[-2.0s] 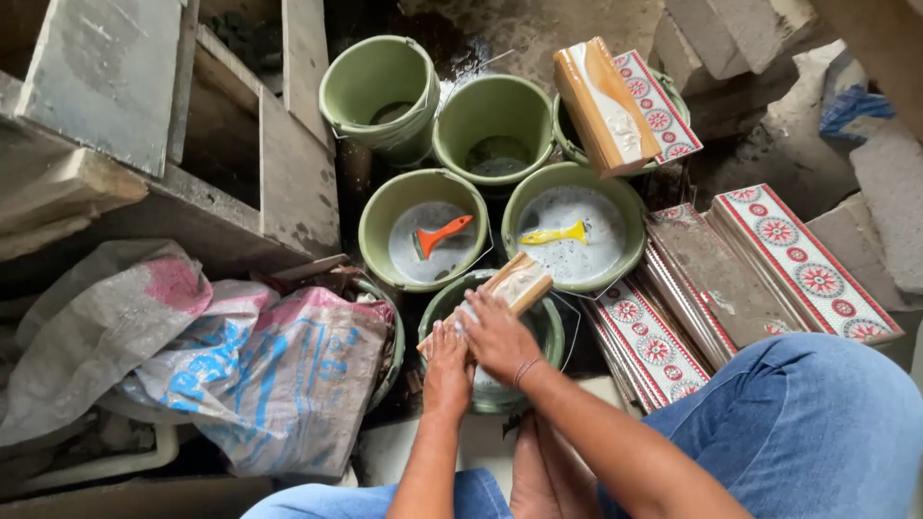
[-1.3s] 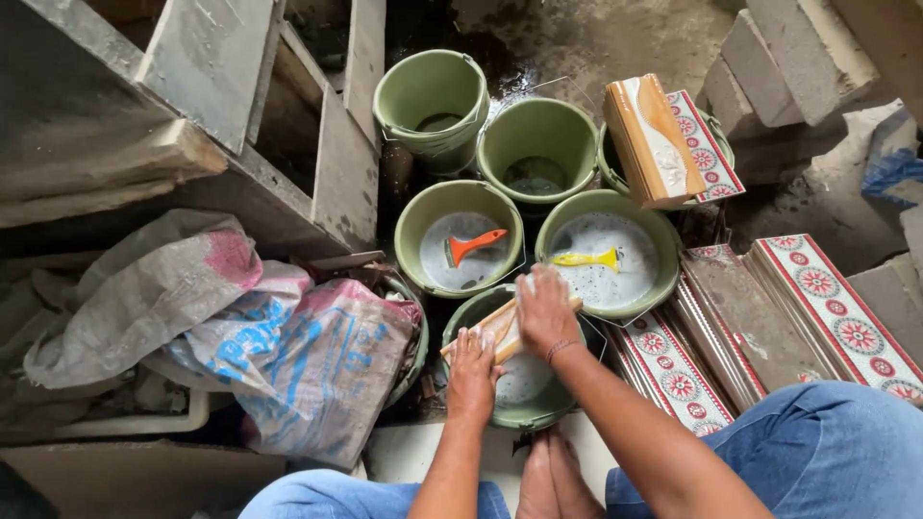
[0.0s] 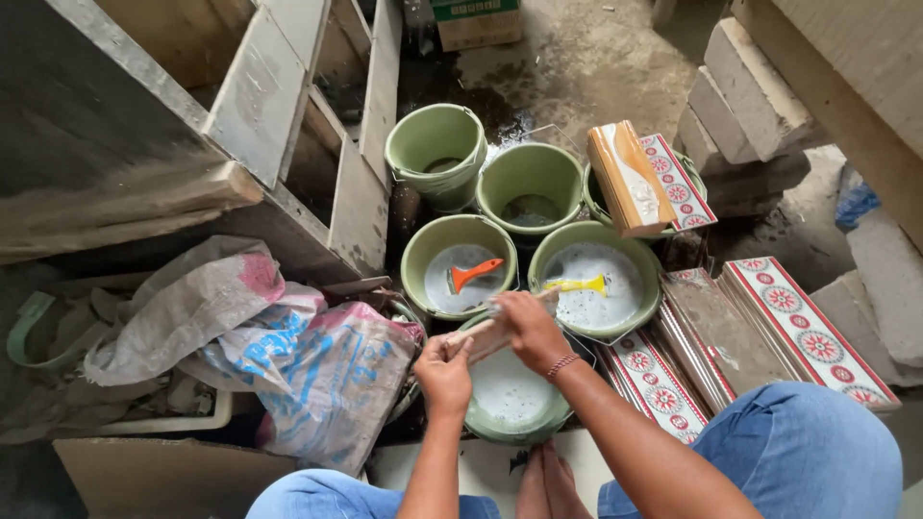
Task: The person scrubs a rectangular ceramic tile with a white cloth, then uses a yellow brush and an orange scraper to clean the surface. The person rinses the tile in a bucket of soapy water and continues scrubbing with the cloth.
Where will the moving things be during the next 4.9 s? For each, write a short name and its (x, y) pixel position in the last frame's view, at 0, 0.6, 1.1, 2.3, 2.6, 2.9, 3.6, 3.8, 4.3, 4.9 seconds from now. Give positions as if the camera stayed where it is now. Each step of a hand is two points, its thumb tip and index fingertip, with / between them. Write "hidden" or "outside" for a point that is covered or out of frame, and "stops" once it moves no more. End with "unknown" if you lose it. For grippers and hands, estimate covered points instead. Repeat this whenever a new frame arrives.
tan and white ceramic tile: (490, 332) (520, 318) (492, 321) (495, 319) (528, 306) (505, 304) (497, 359) (482, 351) (477, 338) (479, 332)
small white cloth: (490, 310) (468, 314) (508, 293) (519, 280) (470, 310) (592, 235) (490, 300) (464, 292) (459, 287) (487, 293)
left hand: (473, 337)/(461, 331) (459, 333)/(463, 330) (439, 329)/(440, 334) (429, 328)/(426, 333) (454, 324)/(455, 329) (429, 333)/(422, 337) (504, 334)/(504, 329) (488, 325)/(491, 320) (481, 324)/(483, 325) (478, 327)/(478, 331)
right hand: (509, 325)/(491, 305) (467, 339)/(456, 311) (515, 307)/(495, 291) (531, 297)/(508, 276) (473, 328)/(452, 310) (599, 241)/(590, 225) (495, 306)/(487, 294) (462, 321)/(454, 294) (459, 312)/(449, 291) (494, 306)/(480, 296)

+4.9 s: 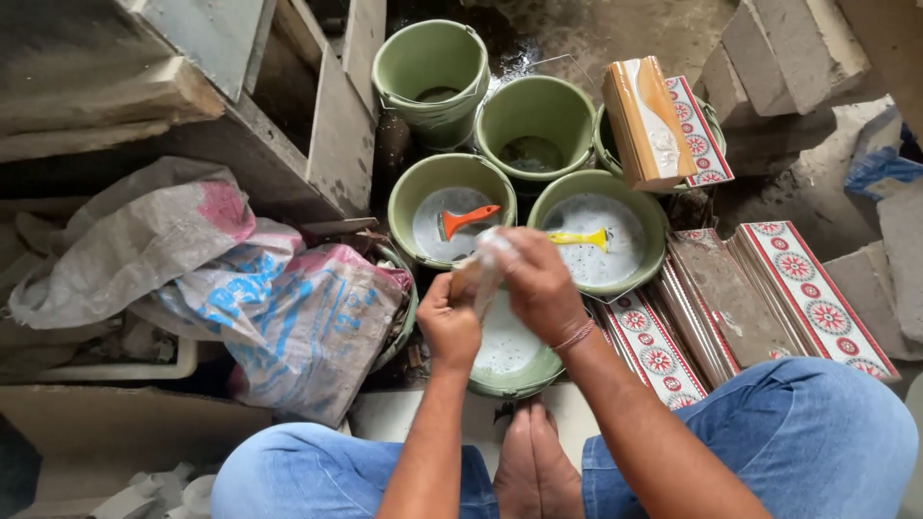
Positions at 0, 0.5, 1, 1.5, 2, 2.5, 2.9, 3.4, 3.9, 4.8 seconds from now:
tan and white ceramic tile: (477, 285) (453, 278) (449, 282) (444, 277) (436, 274) (480, 266) (499, 288) (488, 277) (491, 279) (432, 248)
small white cloth: (492, 244) (492, 260) (464, 236) (472, 250) (500, 260) (541, 221) (523, 246) (512, 241) (509, 239) (506, 264)
left hand: (474, 280)/(474, 284) (438, 279)/(423, 287) (454, 275)/(438, 268) (422, 277)/(402, 268) (397, 275)/(368, 261) (448, 273)/(392, 274) (495, 289)/(482, 281) (484, 280)/(480, 278) (485, 286)/(477, 278) (418, 260)/(410, 264)
right hand: (498, 259)/(484, 246) (491, 274)/(490, 254) (454, 259)/(461, 228) (467, 273)/(463, 241) (504, 276)/(500, 254) (553, 234)/(543, 222) (537, 251)/(525, 246) (523, 252)/(507, 233) (520, 258)/(501, 240) (509, 271)/(508, 259)

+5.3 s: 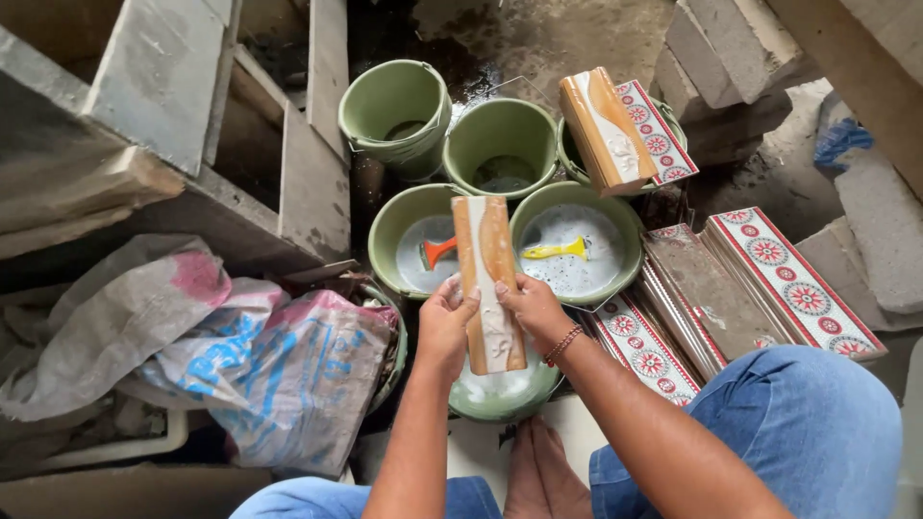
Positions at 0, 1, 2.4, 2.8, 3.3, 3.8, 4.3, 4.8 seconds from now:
tan and white ceramic tile: (487, 283) (524, 232) (526, 245) (528, 245) (521, 251) stops
left hand: (489, 286)/(472, 270) (490, 232)/(491, 232) (507, 242)/(501, 239) (504, 244)/(502, 242) stops
right hand: (488, 282)/(487, 281) (590, 243)/(590, 266) (568, 220)/(572, 230) (566, 223)/(579, 226) (517, 247)/(529, 230) stops

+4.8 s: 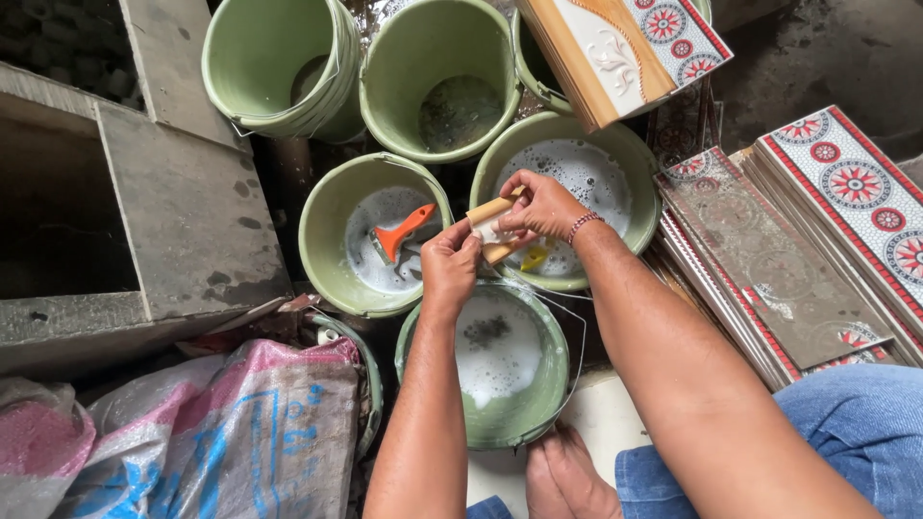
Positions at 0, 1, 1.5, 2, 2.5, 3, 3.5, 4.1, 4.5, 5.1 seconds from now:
tan and white ceramic tile: (498, 229) (498, 233) (503, 227) (509, 224) (513, 224) (502, 229) (478, 229) (507, 222) (506, 243) (498, 231)
left hand: (477, 233)/(475, 216) (478, 236)/(477, 221) (476, 234)/(477, 221) (481, 235)/(481, 222) (482, 234)/(480, 223) (460, 238)/(461, 226) (434, 244)/(436, 227) (484, 246)/(501, 241) (481, 244)/(471, 237) (471, 228)/(460, 228)
right hand: (494, 228)/(503, 197) (507, 214)/(507, 198) (512, 193)/(515, 198) (544, 178)/(555, 181) (557, 172)/(571, 172) (561, 170)/(576, 167) (553, 168)/(568, 171) (519, 204)/(530, 202) (532, 231)/(546, 223) (546, 154)/(561, 162)

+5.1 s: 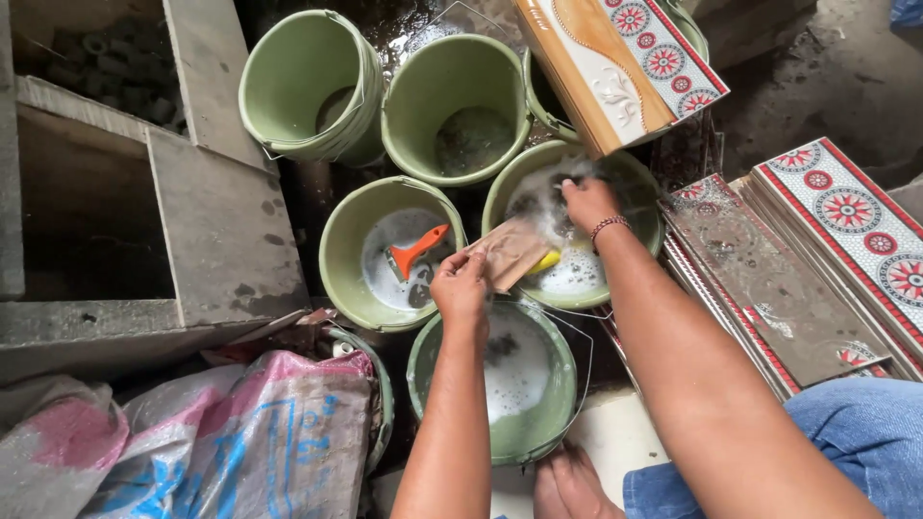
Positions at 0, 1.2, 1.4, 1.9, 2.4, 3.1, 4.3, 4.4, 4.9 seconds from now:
tan and white ceramic tile: (508, 254) (512, 253) (508, 256) (463, 263) (499, 273) (460, 214) (577, 42) (580, 44) (595, 58)
left hand: (482, 251)/(471, 251) (488, 263)/(492, 266) (487, 268)/(489, 271) (427, 283)/(433, 263) (462, 402)/(446, 351) (514, 312)/(482, 285) (506, 309)/(476, 273) (510, 309)/(482, 274) (509, 308)/(487, 279)
right hand: (554, 181)/(568, 189) (538, 191)/(552, 189) (528, 199)/(524, 220) (518, 190)/(520, 245) (512, 265)/(506, 259) (457, 347)/(521, 251) (567, 123)/(640, 61) (572, 124)/(643, 56) (516, 142)/(527, 156)

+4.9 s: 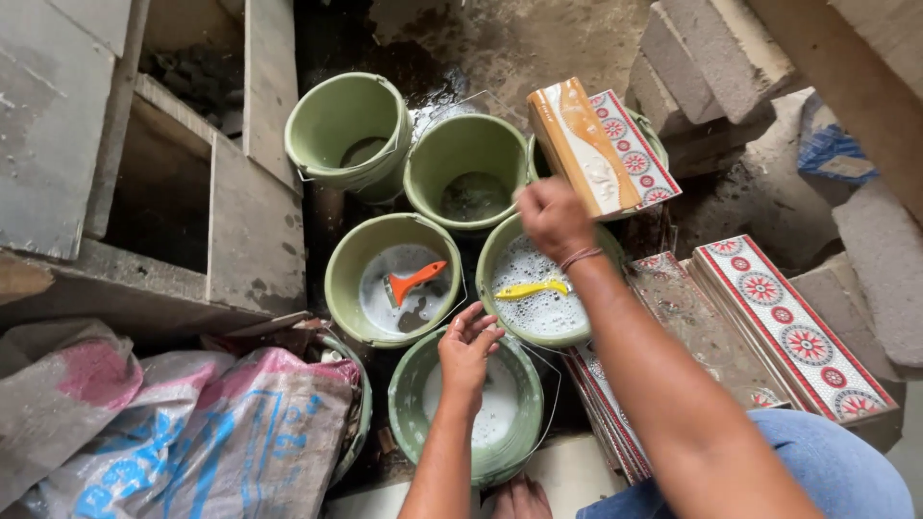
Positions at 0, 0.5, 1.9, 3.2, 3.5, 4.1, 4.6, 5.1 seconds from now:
small white cloth: hidden hidden hidden (524, 313) (522, 314) (533, 319) (532, 323) (522, 333)
yellow brush: (532, 288) hidden (508, 292) (576, 54) (581, 100) (570, 92) (624, 219) (536, 316)
left hand: (495, 328)/(480, 303) (480, 329)/(478, 317) (504, 321)/(500, 309) (525, 315)/(531, 300) (525, 319)/(531, 302) (536, 322)/(541, 306) (535, 327)/(541, 311) (525, 341)/(528, 321)
right hand: (521, 195)/(527, 208) (565, 259)/(561, 261) (523, 301)/(512, 270) (568, 76)/(566, 54) (576, 125)/(568, 106) (560, 112)/(559, 90) (611, 243)/(606, 227) (537, 266)/(543, 264)

